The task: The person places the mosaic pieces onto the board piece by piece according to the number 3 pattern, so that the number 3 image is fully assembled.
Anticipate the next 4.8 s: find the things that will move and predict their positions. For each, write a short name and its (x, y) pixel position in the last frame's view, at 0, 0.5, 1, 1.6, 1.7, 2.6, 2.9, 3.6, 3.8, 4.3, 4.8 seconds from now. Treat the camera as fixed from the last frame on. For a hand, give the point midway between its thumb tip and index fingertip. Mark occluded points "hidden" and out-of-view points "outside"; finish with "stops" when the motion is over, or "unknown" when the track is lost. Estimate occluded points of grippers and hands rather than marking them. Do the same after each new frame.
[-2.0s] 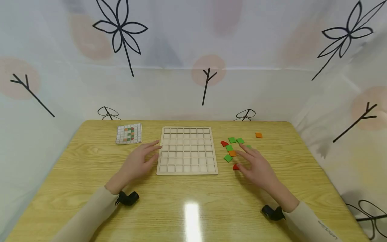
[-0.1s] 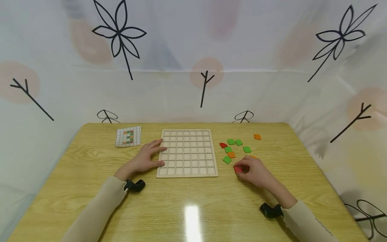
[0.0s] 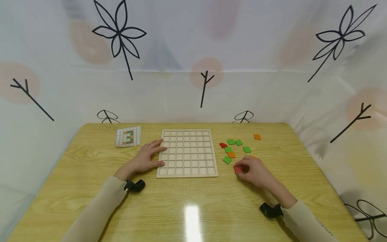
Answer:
red quarter-circle mosaic piece: (238, 170) (233, 161) (219, 145) (201, 136) (199, 135) (194, 138) stops
right hand: (241, 172) (236, 162) (221, 146) (203, 136) (201, 136) (197, 138) (197, 139) (213, 131) (223, 131) (251, 139) (254, 149)

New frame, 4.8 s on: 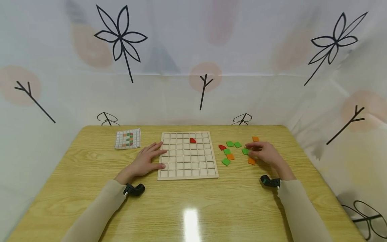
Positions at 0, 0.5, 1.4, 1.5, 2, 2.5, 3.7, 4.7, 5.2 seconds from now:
green square mosaic piece: (246, 151) (246, 150) (219, 139) (214, 138) (194, 137) (188, 140) stops
right hand: (253, 150) (252, 150) (225, 139) (219, 139) (198, 138) (193, 139) (194, 139) (248, 134) (263, 138)

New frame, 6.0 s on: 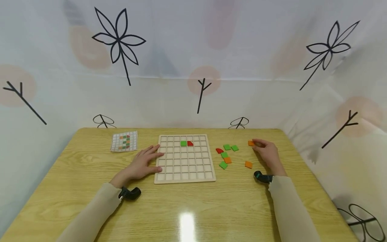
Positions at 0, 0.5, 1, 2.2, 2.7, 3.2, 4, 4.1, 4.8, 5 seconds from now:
orange square mosaic piece: (251, 143) (252, 145) (251, 143) (193, 140) (180, 142) (178, 144) stops
right hand: (259, 143) (259, 143) (256, 142) (199, 140) (185, 142) (184, 144) (183, 145) (183, 145) (185, 142) (188, 139)

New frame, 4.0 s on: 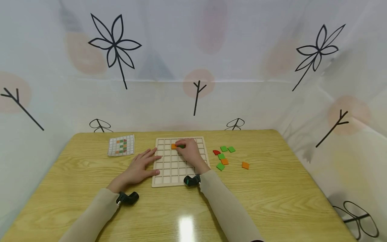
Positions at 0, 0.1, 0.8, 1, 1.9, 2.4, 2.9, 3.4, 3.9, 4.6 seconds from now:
right hand: (180, 147) (180, 147) (182, 144) (185, 141) (220, 137) (239, 146) (238, 150) (239, 150) (237, 150) (235, 151)

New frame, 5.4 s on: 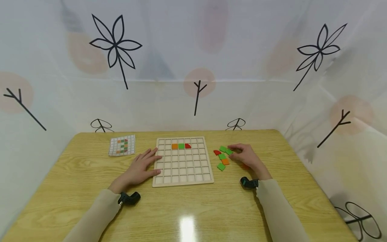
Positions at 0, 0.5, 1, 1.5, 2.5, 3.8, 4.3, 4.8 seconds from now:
green square mosaic piece: (229, 152) (229, 152) (230, 152) (232, 151) (214, 150) (190, 152) stops
right hand: (234, 152) (234, 153) (235, 153) (238, 151) (220, 150) (195, 152) stops

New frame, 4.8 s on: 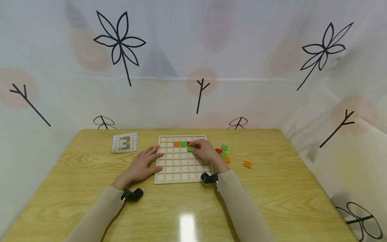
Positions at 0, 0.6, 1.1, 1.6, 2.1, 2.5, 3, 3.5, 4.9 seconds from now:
orange square mosaic piece: (247, 164) (247, 164) (247, 164) (247, 164) (247, 164) (247, 164) (245, 163) (242, 159) (193, 154)
right hand: (195, 150) (196, 149) (211, 142) (236, 147) (250, 158) (253, 163) (249, 163) (245, 160) (197, 157)

